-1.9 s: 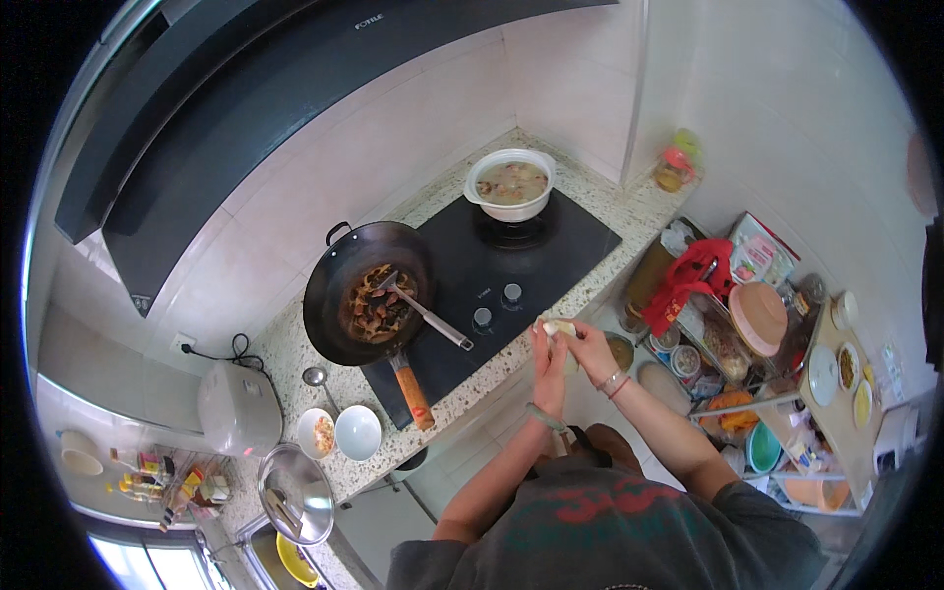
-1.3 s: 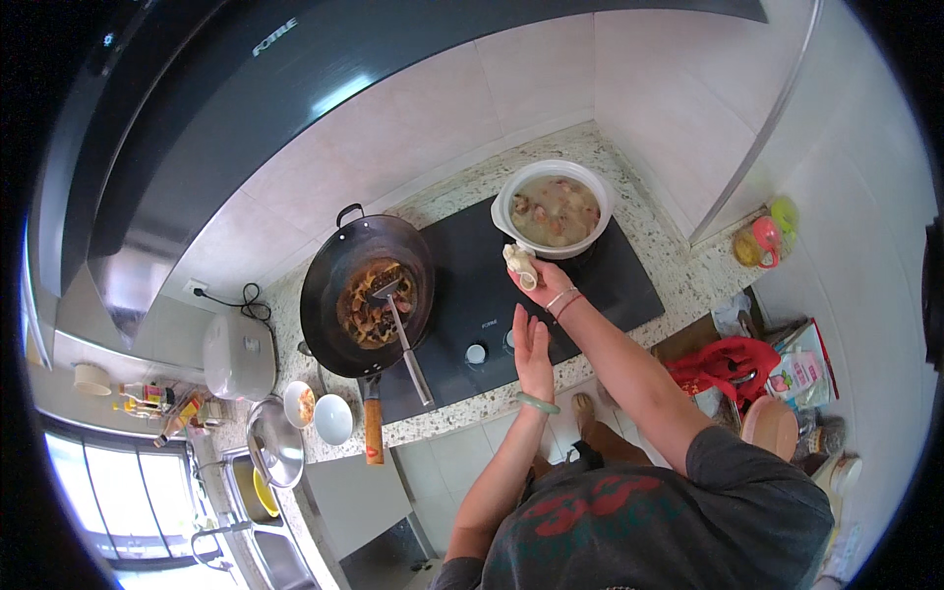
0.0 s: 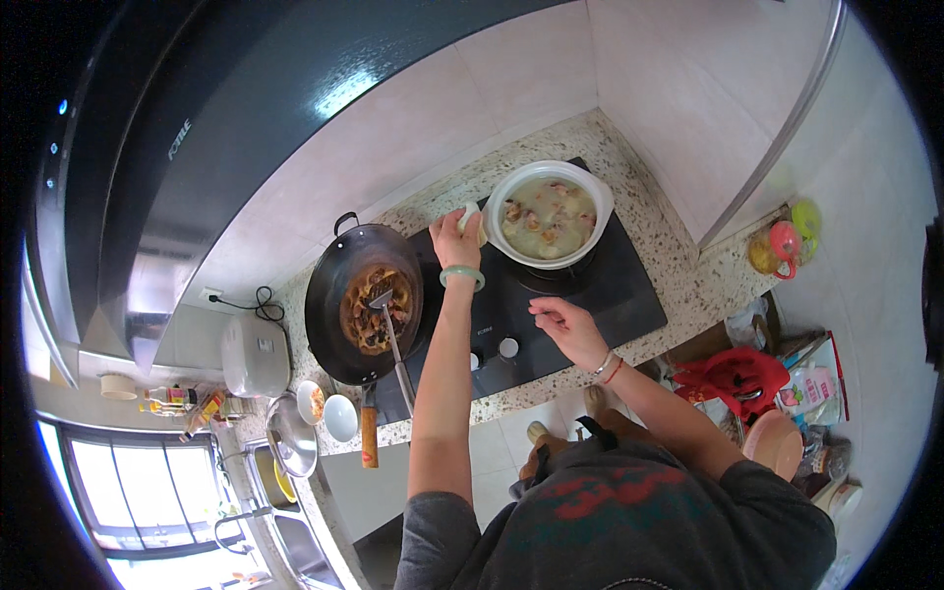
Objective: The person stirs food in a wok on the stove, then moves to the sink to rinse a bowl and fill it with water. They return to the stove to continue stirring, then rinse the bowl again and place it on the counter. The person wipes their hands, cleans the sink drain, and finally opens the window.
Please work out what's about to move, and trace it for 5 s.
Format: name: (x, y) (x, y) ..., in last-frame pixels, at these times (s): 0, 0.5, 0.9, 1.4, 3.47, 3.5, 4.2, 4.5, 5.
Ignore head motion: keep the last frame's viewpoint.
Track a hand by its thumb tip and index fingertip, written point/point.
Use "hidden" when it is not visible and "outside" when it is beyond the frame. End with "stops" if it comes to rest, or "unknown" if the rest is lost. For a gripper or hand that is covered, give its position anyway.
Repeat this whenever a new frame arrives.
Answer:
small cream cleaning cloth: (470, 220) (490, 231) (507, 246) (494, 244) (629, 197) (628, 197) (636, 193) (627, 194) (614, 209)
left hand: (474, 215)/(464, 215) (495, 233)/(484, 224) (513, 249)/(504, 243) (499, 245)/(488, 242) (588, 323)/(584, 300) (589, 324)/(585, 301) (595, 328)/(595, 309) (593, 333)/(595, 316) (597, 347)/(601, 332)
right hand: (539, 319)/(536, 303) (570, 313)/(562, 306) (575, 315)/(568, 307) (583, 320)/(575, 314) (609, 180)/(607, 174) (609, 180)/(607, 175) (621, 175)/(626, 178) (609, 177)/(610, 172) (615, 210)/(610, 207)

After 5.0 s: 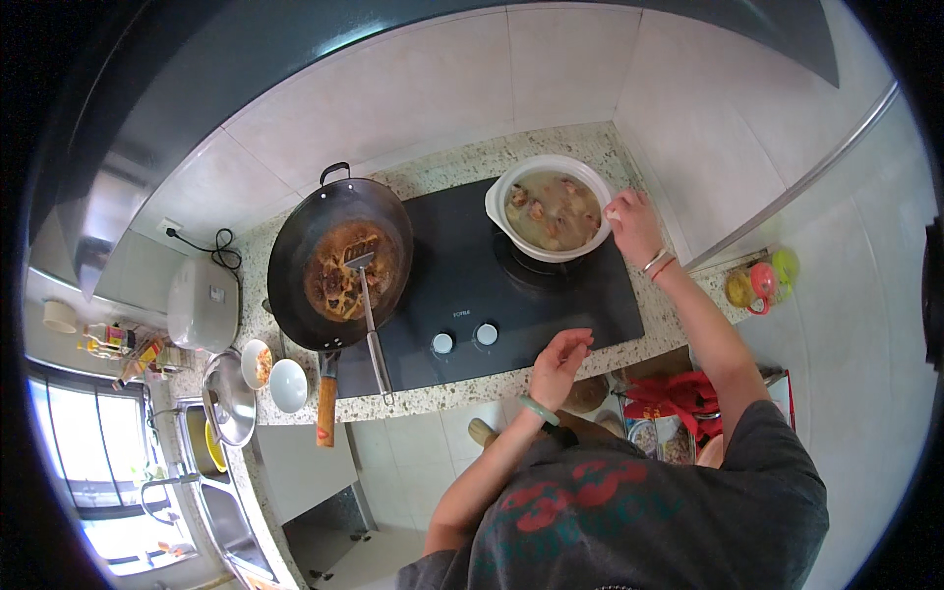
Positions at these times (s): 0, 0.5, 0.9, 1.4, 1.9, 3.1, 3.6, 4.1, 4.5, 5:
small cream cleaning cloth: (615, 217) (538, 325) (526, 367) (467, 448) (467, 438) (540, 412) (521, 446) (525, 452) (533, 450) (544, 449)
left hand: (583, 347)/(587, 333) (525, 359)/(530, 345) (483, 393)/(486, 374) (446, 445)/(463, 427) (448, 431)/(457, 414) (539, 425)/(544, 407) (516, 452)/(518, 438) (523, 455)/(524, 441) (528, 456)/(529, 442) (538, 453)/(539, 440)
right hand: (616, 219)/(612, 214) (527, 301)/(525, 297) (524, 351)/(522, 344) (450, 503)/(443, 476) (487, 432)/(482, 429) (517, 334)/(520, 338) (490, 316)/(515, 316) (496, 319)/(514, 313) (494, 327)/(504, 314) (495, 328)/(500, 310)

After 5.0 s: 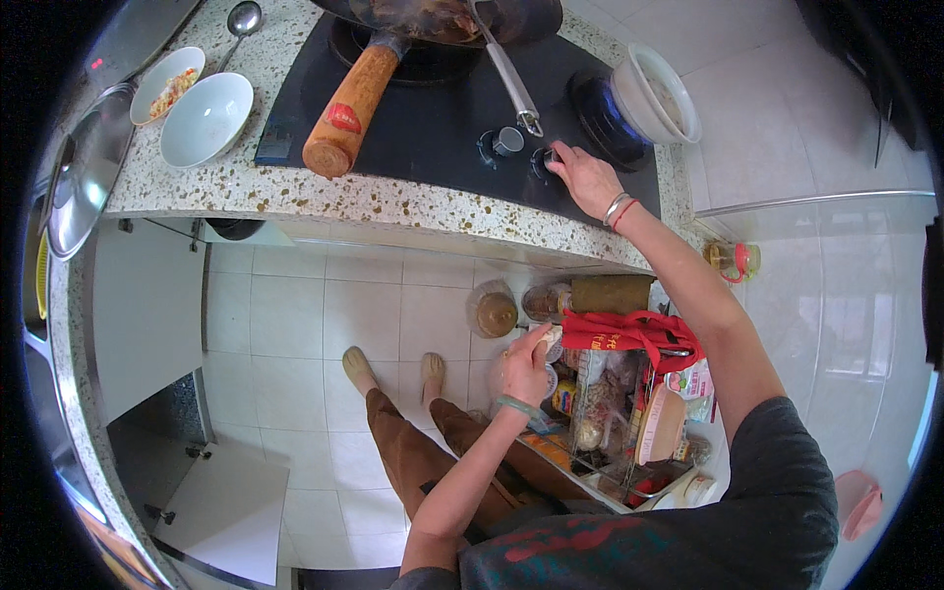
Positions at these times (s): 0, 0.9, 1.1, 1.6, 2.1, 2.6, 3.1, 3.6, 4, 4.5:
small cream cleaning cloth: (552, 338) (541, 331) (539, 331) (529, 320) (606, 192) (299, 284) (99, 323) (50, 326) stops
left hand: (543, 343)/(547, 324) (533, 339)/(537, 319) (529, 337)/(534, 318) (510, 305)/(511, 288) (582, 303)/(580, 288) (261, 264)/(272, 246) (100, 317)/(108, 306) (61, 333)/(63, 324) unknown
right hand: (553, 163)/(558, 150) (553, 165)/(556, 142) (553, 164)/(555, 142) (558, 265)/(550, 248) (600, 215)/(598, 201) (302, 265)/(305, 261) (117, 325)/(118, 309) (55, 313)/(46, 310) unknown

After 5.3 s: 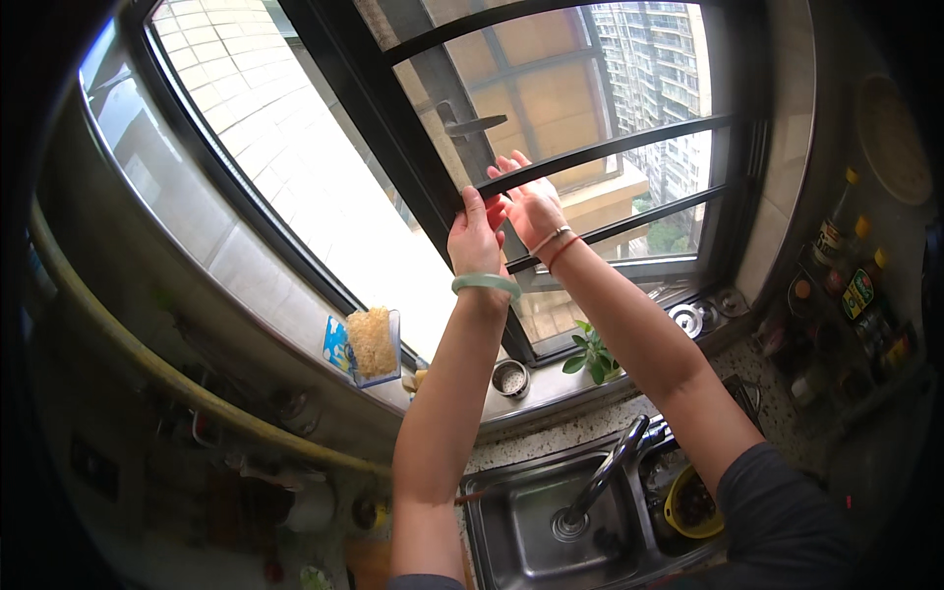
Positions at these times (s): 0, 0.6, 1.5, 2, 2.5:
black-framed sliding window screen: (575, 81) (561, 131) (562, 128) (545, 135) (564, 126)
left hand: (463, 190)/(490, 197) (499, 268)/(524, 277) stops
right hand: (513, 161)/(506, 154) (661, 251)/(667, 218) (630, 183)/(652, 129) (573, 103)/(605, 42) (588, 209)/(594, 164)

